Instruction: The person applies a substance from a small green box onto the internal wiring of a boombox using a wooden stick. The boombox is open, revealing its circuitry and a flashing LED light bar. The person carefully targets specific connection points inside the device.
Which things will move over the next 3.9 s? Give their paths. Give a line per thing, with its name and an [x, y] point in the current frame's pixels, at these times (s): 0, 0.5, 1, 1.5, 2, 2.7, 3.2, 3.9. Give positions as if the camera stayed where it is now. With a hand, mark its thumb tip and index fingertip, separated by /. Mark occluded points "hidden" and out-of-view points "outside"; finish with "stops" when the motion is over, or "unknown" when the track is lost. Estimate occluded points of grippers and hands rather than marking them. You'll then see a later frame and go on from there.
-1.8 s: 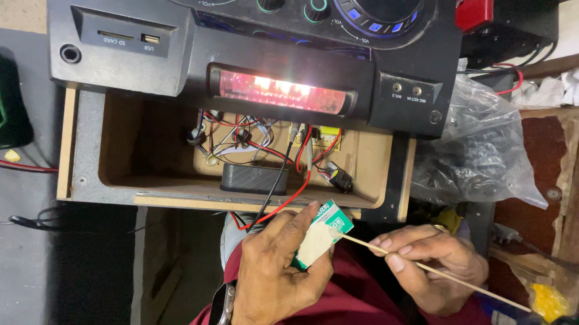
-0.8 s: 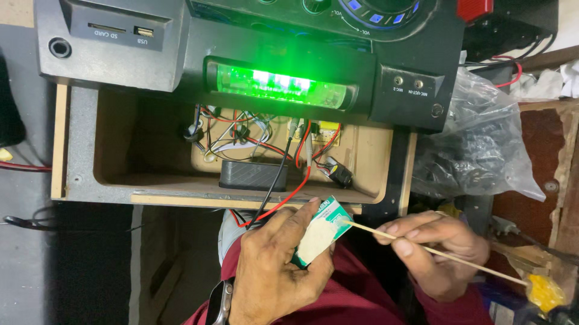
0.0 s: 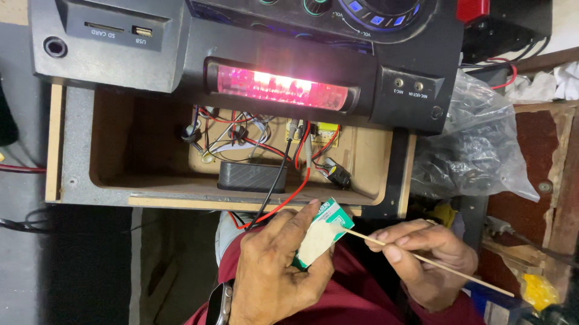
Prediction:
thin wooden stick: [427, 261] [421, 265] [422, 269] [425, 265] [431, 272] [436, 271] [425, 254] [433, 268]

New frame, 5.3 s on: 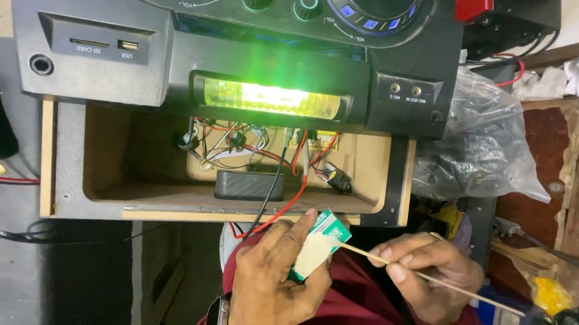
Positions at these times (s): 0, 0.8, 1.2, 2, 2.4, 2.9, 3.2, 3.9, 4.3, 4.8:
thin wooden stick: [429, 278] [436, 280] [437, 271] [424, 276] [411, 285] [413, 279] [416, 277] [427, 274] [426, 278] [429, 265]
right hand: [400, 261]/[412, 255] [398, 261]/[411, 257] [400, 262]/[414, 256] [396, 264]/[409, 257] [392, 273]/[409, 270] [395, 271]/[412, 265] [392, 268]/[409, 262] [405, 260]/[418, 253] [398, 262]/[413, 256] [399, 258]/[409, 251]

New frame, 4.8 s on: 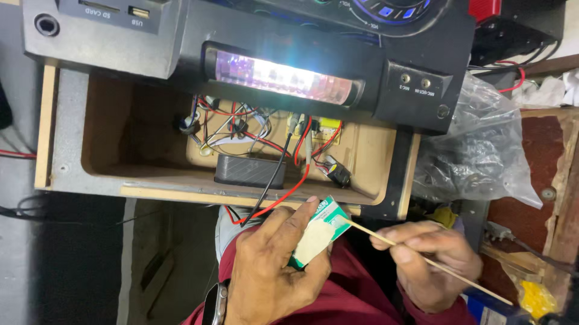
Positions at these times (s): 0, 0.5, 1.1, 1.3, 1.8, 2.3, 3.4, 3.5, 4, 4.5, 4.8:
thin wooden stick: [427, 260] [430, 266] [424, 270] [429, 262] [434, 264] [427, 260] [376, 271] [375, 275] [388, 276] [409, 272] [414, 265]
right hand: [398, 252]/[409, 246] [399, 256]/[412, 247] [397, 253]/[410, 246] [399, 250]/[414, 245] [408, 254]/[425, 249] [398, 249]/[410, 245] [365, 270]/[391, 279] [363, 272]/[388, 282] [370, 262]/[395, 271] [392, 260]/[414, 256] [389, 254]/[407, 251]

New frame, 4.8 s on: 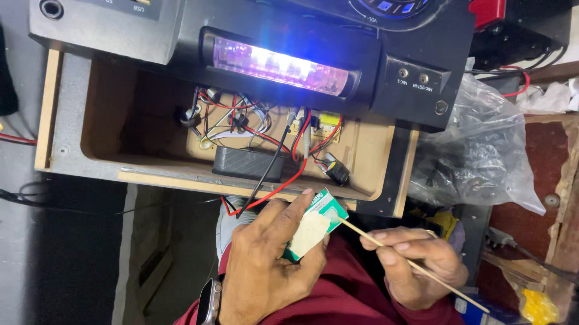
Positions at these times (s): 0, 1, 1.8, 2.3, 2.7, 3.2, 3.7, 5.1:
small green adhesive box: [315, 224] [322, 229] [335, 228] [349, 224] [353, 219] [178, 221] [164, 228] [215, 258]
thin wooden stick: [410, 263] [422, 254] [427, 249] [457, 287] [485, 278] [490, 221] [451, 188] [339, 173]
left hand: [318, 240]/[310, 191] [326, 241]/[315, 192] [339, 240]/[328, 190] [350, 242]/[344, 187] [349, 237]/[349, 177] [187, 229]/[168, 167] [174, 232]/[167, 188] [182, 229]/[183, 204]
right hand: [386, 252]/[403, 248] [399, 254]/[412, 245] [428, 251]/[419, 245] [427, 273]/[461, 278] [469, 276]/[487, 267] [503, 225]/[478, 220] [439, 189]/[466, 177] [331, 177]/[328, 160]

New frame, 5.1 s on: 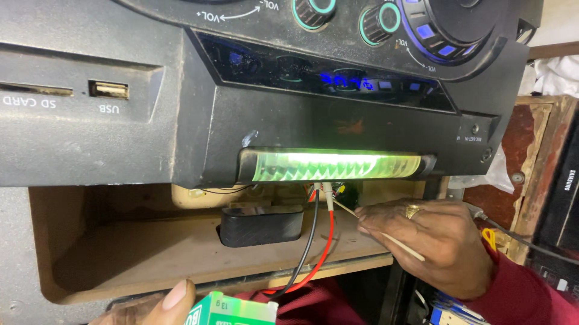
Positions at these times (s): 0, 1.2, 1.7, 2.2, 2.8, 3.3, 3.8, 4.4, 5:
small green adhesive box: [231, 311] [240, 301] [234, 298] stops
thin wooden stick: [380, 231] [369, 232] [364, 224] [363, 224] [364, 221] [362, 221] [362, 220] [361, 220] [363, 224]
left hand: [186, 288]/[179, 254] [198, 300]/[197, 254] [207, 298]/[202, 251] [203, 296]/[192, 250] [205, 294]/[192, 254] [201, 294]/[195, 251] [212, 298]/[195, 250] [211, 290]/[194, 251] [220, 299]/[198, 251]
right hand: [368, 231]/[367, 217] [356, 229]/[354, 218] [355, 226]/[362, 221] [354, 225]/[355, 218] [353, 224]/[351, 215] [352, 224]/[348, 216] [352, 225]/[364, 218] [354, 226]/[364, 220] [348, 227]/[346, 215]

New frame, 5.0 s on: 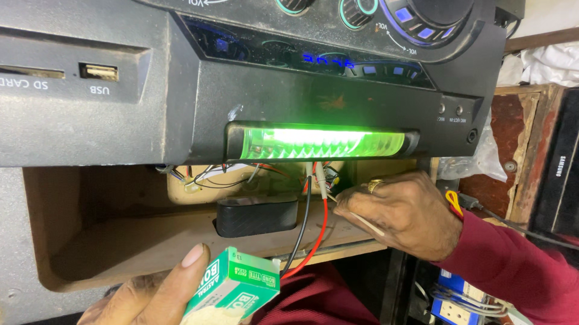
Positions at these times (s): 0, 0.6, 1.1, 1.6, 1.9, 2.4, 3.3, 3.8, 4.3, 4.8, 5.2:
small green adhesive box: [232, 289] [232, 289] [230, 287] [227, 286] [229, 285] [229, 284] [328, 298] [395, 288] [399, 276] [394, 267] [401, 273]
thin wooden stick: [356, 215] [356, 213] [355, 213] [353, 210] [354, 212] [353, 212] [481, 212] [454, 244] [450, 238] [444, 236] [439, 233]
left hand: [217, 294]/[193, 246] [214, 294]/[195, 244] [194, 281]/[193, 243] [205, 285]/[189, 244] [194, 279]/[192, 244] [197, 282]/[192, 245] [337, 305]/[318, 251] [401, 296]/[385, 253] [404, 284]/[391, 240] [401, 279]/[387, 236] [407, 284]/[390, 239]
right hand: [342, 219]/[340, 207] [351, 217]/[360, 212] [343, 219]/[360, 212] [349, 217]/[360, 211] [348, 217]/[361, 211] [348, 216]/[361, 212] [496, 219]/[497, 214] [464, 252]/[472, 246] [453, 243]/[452, 240] [448, 238]/[443, 239] [455, 236]/[447, 234]

